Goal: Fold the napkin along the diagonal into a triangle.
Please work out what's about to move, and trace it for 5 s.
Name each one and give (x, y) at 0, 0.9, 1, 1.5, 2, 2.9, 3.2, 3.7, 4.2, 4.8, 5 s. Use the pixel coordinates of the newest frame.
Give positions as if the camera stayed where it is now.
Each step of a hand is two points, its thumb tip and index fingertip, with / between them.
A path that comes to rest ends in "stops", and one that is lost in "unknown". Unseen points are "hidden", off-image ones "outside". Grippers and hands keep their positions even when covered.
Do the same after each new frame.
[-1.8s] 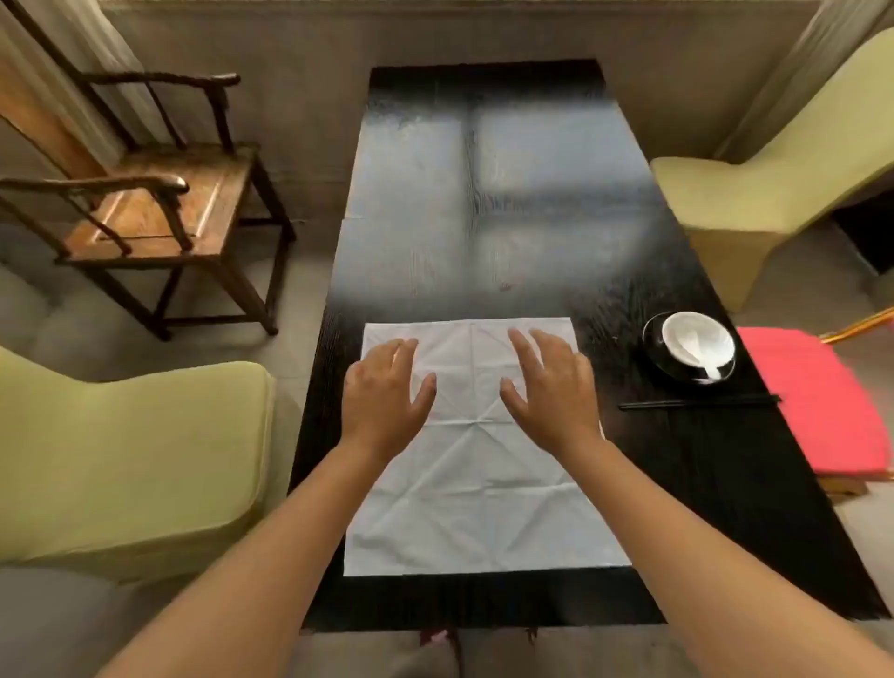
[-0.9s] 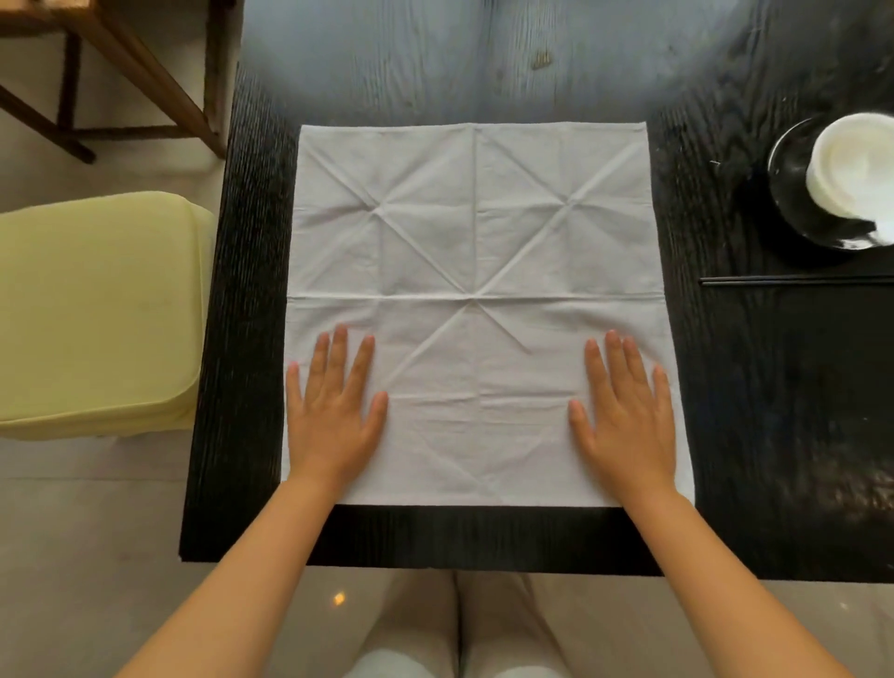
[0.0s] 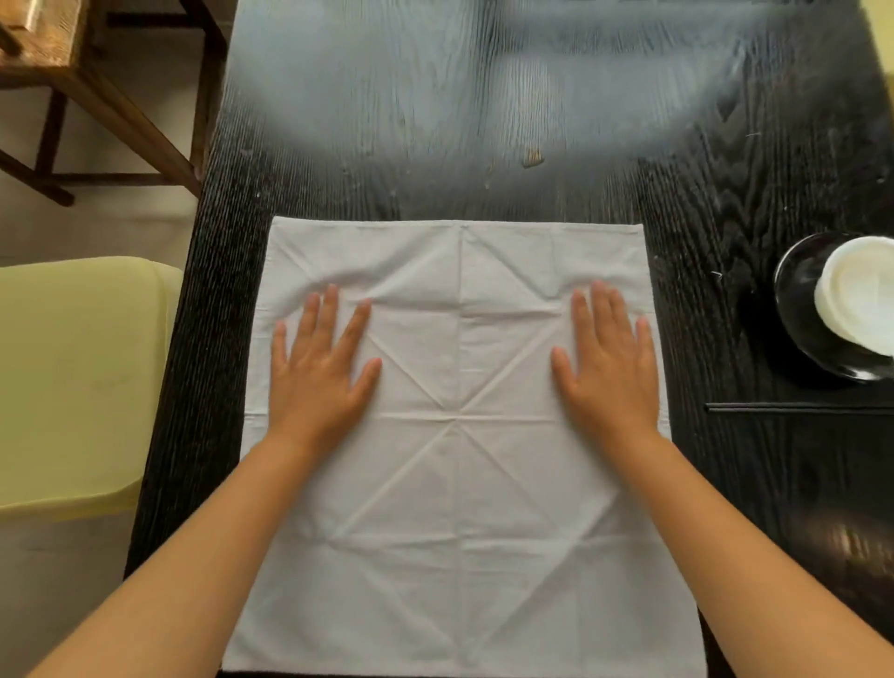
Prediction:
white cloth napkin: (458, 431) (458, 431) (458, 431) (458, 431) (451, 435) (380, 364) (383, 361) (403, 391) (477, 549) (482, 560) (482, 560)
left hand: (374, 359)/(359, 302) (321, 290)/(299, 235) (368, 322)/(350, 263) (578, 629)/(579, 543) (571, 573)/(570, 556) (263, 279)/(272, 289) (263, 276)/(264, 285) (293, 284)/(301, 285) (415, 388)/(421, 392) (523, 473)/(533, 404) (522, 474)/(532, 403)
right hand: (559, 348)/(583, 293) (580, 288)/(602, 231) (560, 357)/(568, 292) outside/(618, 586) (610, 515)/(602, 498) (375, 221)/(370, 222) (382, 227)/(382, 226) (474, 277)/(476, 281) (592, 468)/(596, 482) (542, 550)/(574, 485) (670, 616)/(706, 553)

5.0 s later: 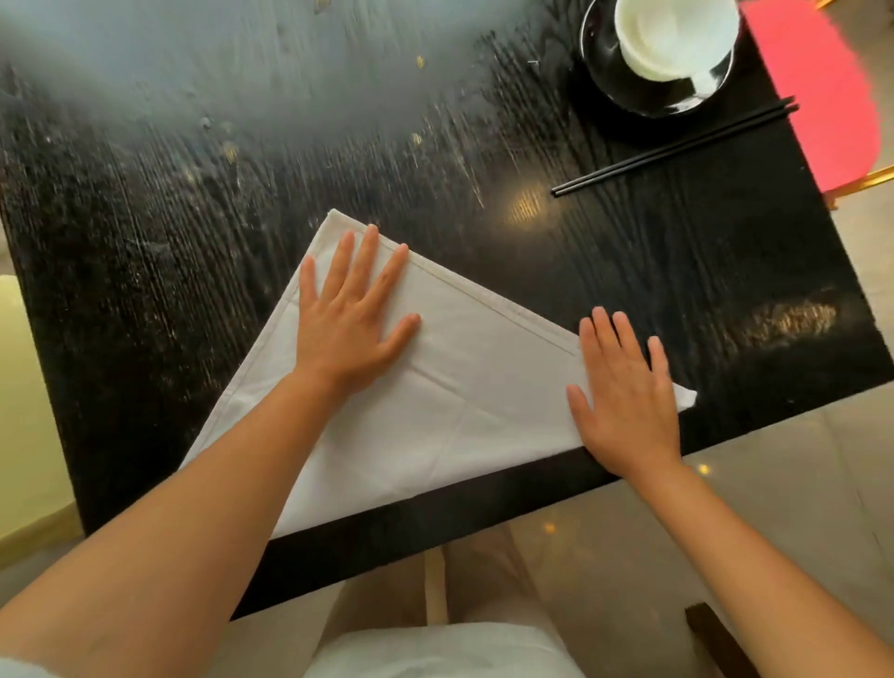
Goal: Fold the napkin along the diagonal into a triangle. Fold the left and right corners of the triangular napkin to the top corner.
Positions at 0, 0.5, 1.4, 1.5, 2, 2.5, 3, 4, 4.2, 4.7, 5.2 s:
white cloth napkin: (412, 389) (412, 389) (412, 389) (412, 389) (412, 389) (412, 389) (412, 389) (342, 392) (338, 392) (322, 403) (322, 403)
left hand: (411, 312)/(400, 248) (410, 309)/(397, 245) (334, 460)/(299, 408) (289, 481)/(247, 431) (236, 511)/(181, 468) (385, 452)/(335, 392) (515, 427)/(494, 363) (419, 439)/(394, 405) (421, 438)/(400, 410) (405, 437)/(384, 390) (433, 458)/(406, 405)
right hand: (571, 380)/(590, 320) (428, 402)/(435, 337) (434, 402)/(432, 340) (434, 403)/(432, 340) (357, 462)/(345, 396) (454, 460)/(427, 392) (642, 415)/(591, 387) (370, 235)/(376, 243) (370, 235)/(374, 244) (353, 275)/(327, 217) (352, 321)/(332, 269)

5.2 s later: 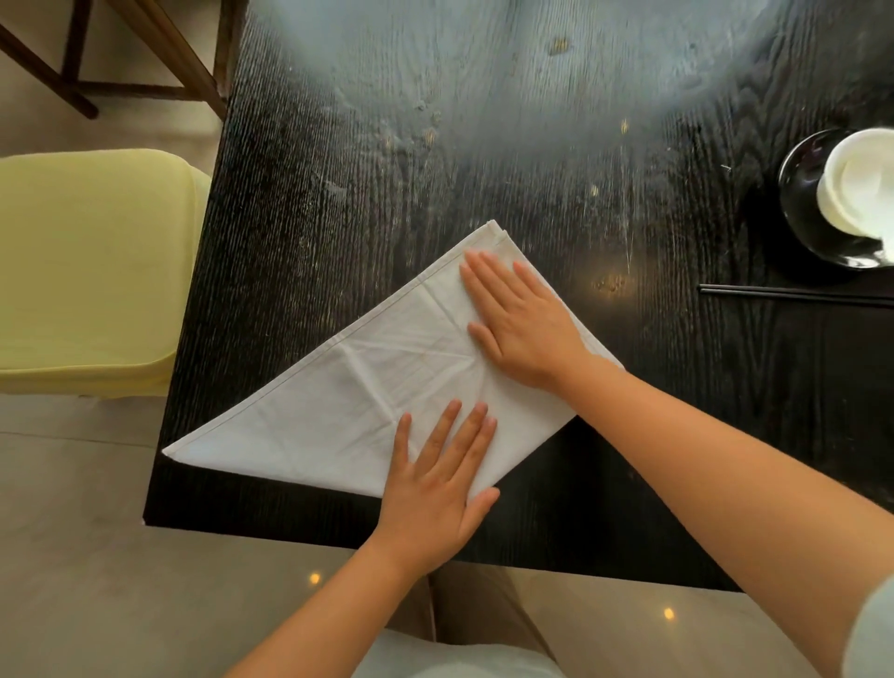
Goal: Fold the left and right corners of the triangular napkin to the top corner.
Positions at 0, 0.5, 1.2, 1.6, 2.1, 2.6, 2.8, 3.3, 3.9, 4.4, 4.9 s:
white cloth napkin: (430, 375) (430, 375) (430, 375) (430, 375) (410, 398) (400, 394) (453, 375) (476, 356) stops
left hand: (488, 476)/(480, 417) (481, 530)/(482, 462) (462, 535)/(463, 468) (247, 459)/(195, 429) (175, 443)/(167, 425) (209, 341)/(230, 321) (279, 338)/(290, 310) (419, 371)/(421, 318) (486, 404)/(486, 342) (470, 355)/(455, 296) (405, 352)/(377, 300)
right hand: (470, 321)/(469, 268) (459, 353)/(452, 292) (519, 384)/(522, 322) (335, 440)/(327, 380) (300, 466)/(300, 407) (278, 349)/(277, 339) (427, 276)/(420, 276) (494, 231)/(492, 242) (467, 281)/(452, 235) stops

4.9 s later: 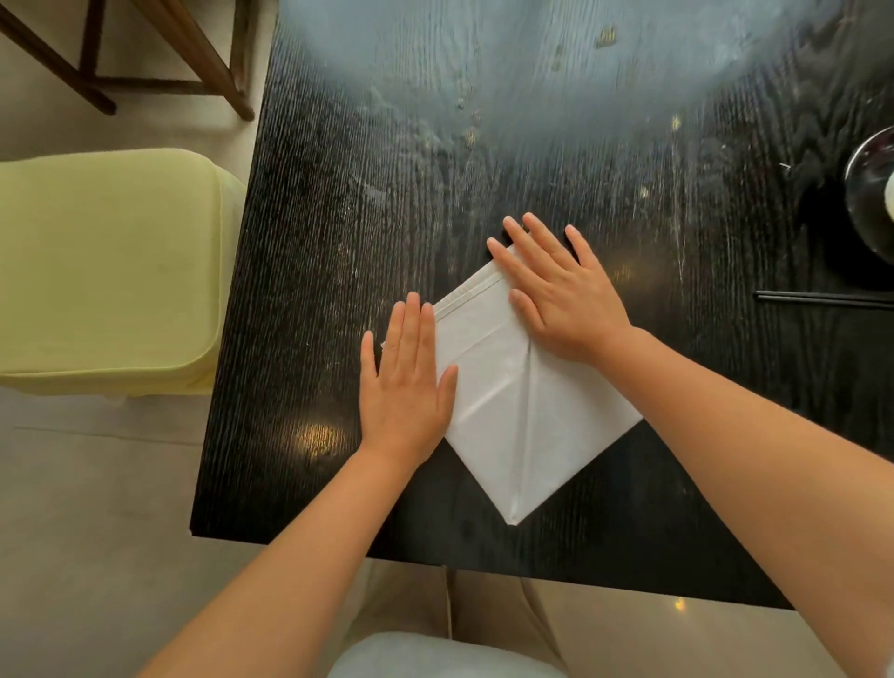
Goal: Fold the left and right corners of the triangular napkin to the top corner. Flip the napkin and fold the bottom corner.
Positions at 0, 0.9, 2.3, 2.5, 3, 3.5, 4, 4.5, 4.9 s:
white cloth napkin: (522, 375) (527, 379) (543, 313) (540, 324) (525, 411) (530, 403) (531, 395) (536, 351) (537, 338)
left hand: (448, 363)/(419, 309) (457, 303)/(457, 303) (544, 375)/(545, 298) (532, 394)/(535, 318) (511, 495)/(519, 410) (477, 471)/(473, 443) (463, 434)/(479, 419) (460, 359)/(462, 350) (475, 318)/(469, 315)
right hand: (513, 288)/(497, 238) (585, 300)/(590, 294) (560, 362)/(560, 296) (556, 378)/(557, 317) (544, 487)/(543, 416) (576, 475)/(570, 464) (608, 437)/(599, 437) (614, 383)/(617, 381) (613, 340)/(617, 344)

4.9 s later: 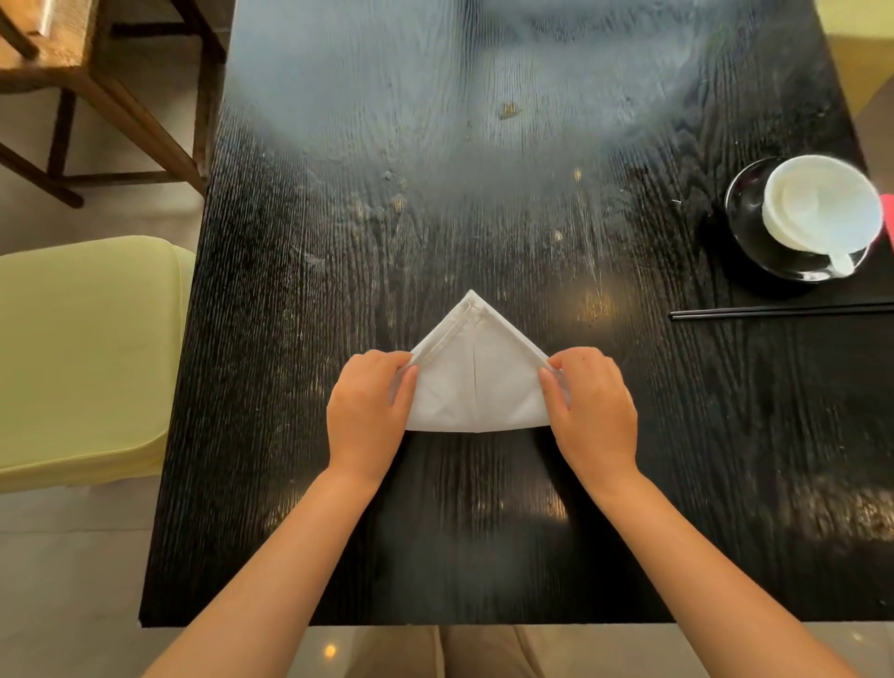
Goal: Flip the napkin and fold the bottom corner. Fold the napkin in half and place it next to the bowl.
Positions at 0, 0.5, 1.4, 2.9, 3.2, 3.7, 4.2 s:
white cloth napkin: (475, 377) (478, 377) (481, 380) (429, 397) (423, 389) stops
left hand: (412, 365)/(410, 363) (412, 362)/(408, 330) (397, 412)/(394, 363) (376, 423)/(398, 399) (337, 387)/(360, 379) (329, 384)/(342, 367) (339, 364)/(328, 334)
right hand: (545, 371)/(549, 375) (551, 364)/(560, 377) (561, 408)/(561, 355) (475, 371)/(411, 327) (458, 339)/(450, 336) (459, 334)/(463, 330) (475, 334)/(477, 336)

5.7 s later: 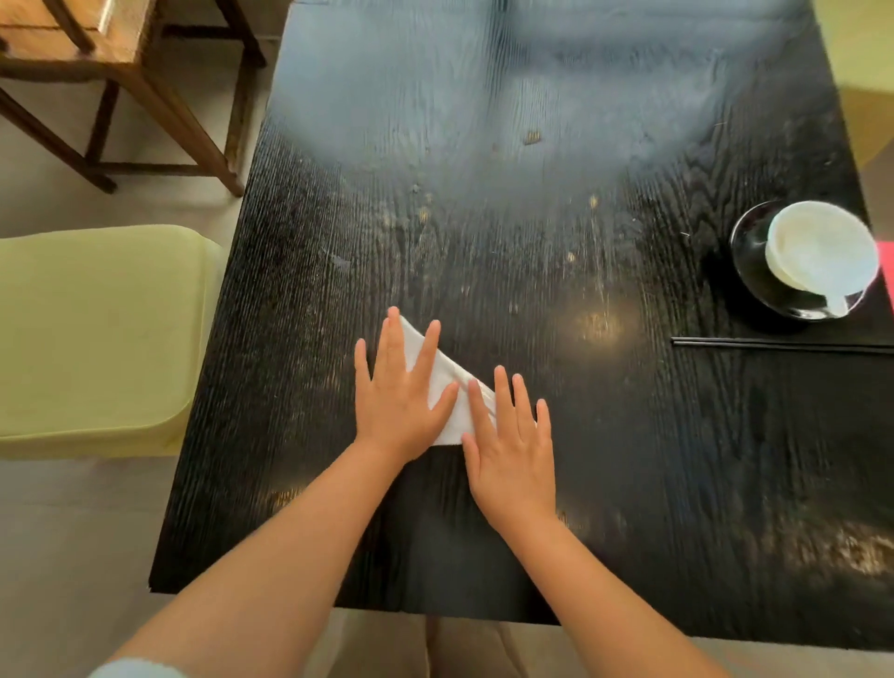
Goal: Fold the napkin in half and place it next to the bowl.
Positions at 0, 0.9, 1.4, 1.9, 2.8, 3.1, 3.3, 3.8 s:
white cloth napkin: (437, 397) (466, 391) (520, 418) (625, 401) (878, 200) outside (856, 118) (786, 160)
left hand: (450, 381)/(428, 325) (434, 386)/(438, 387) (489, 402)/(488, 383) (503, 408)/(519, 398) (761, 212)/(759, 197) (789, 143)/(784, 127) (765, 132)/(779, 121) (719, 169)/(728, 167)
right hand: (472, 431)/(480, 380) (499, 389)/(480, 307) (609, 396)/(590, 398) (710, 461)/(690, 438) outside outside outside (851, 182)/(843, 175)

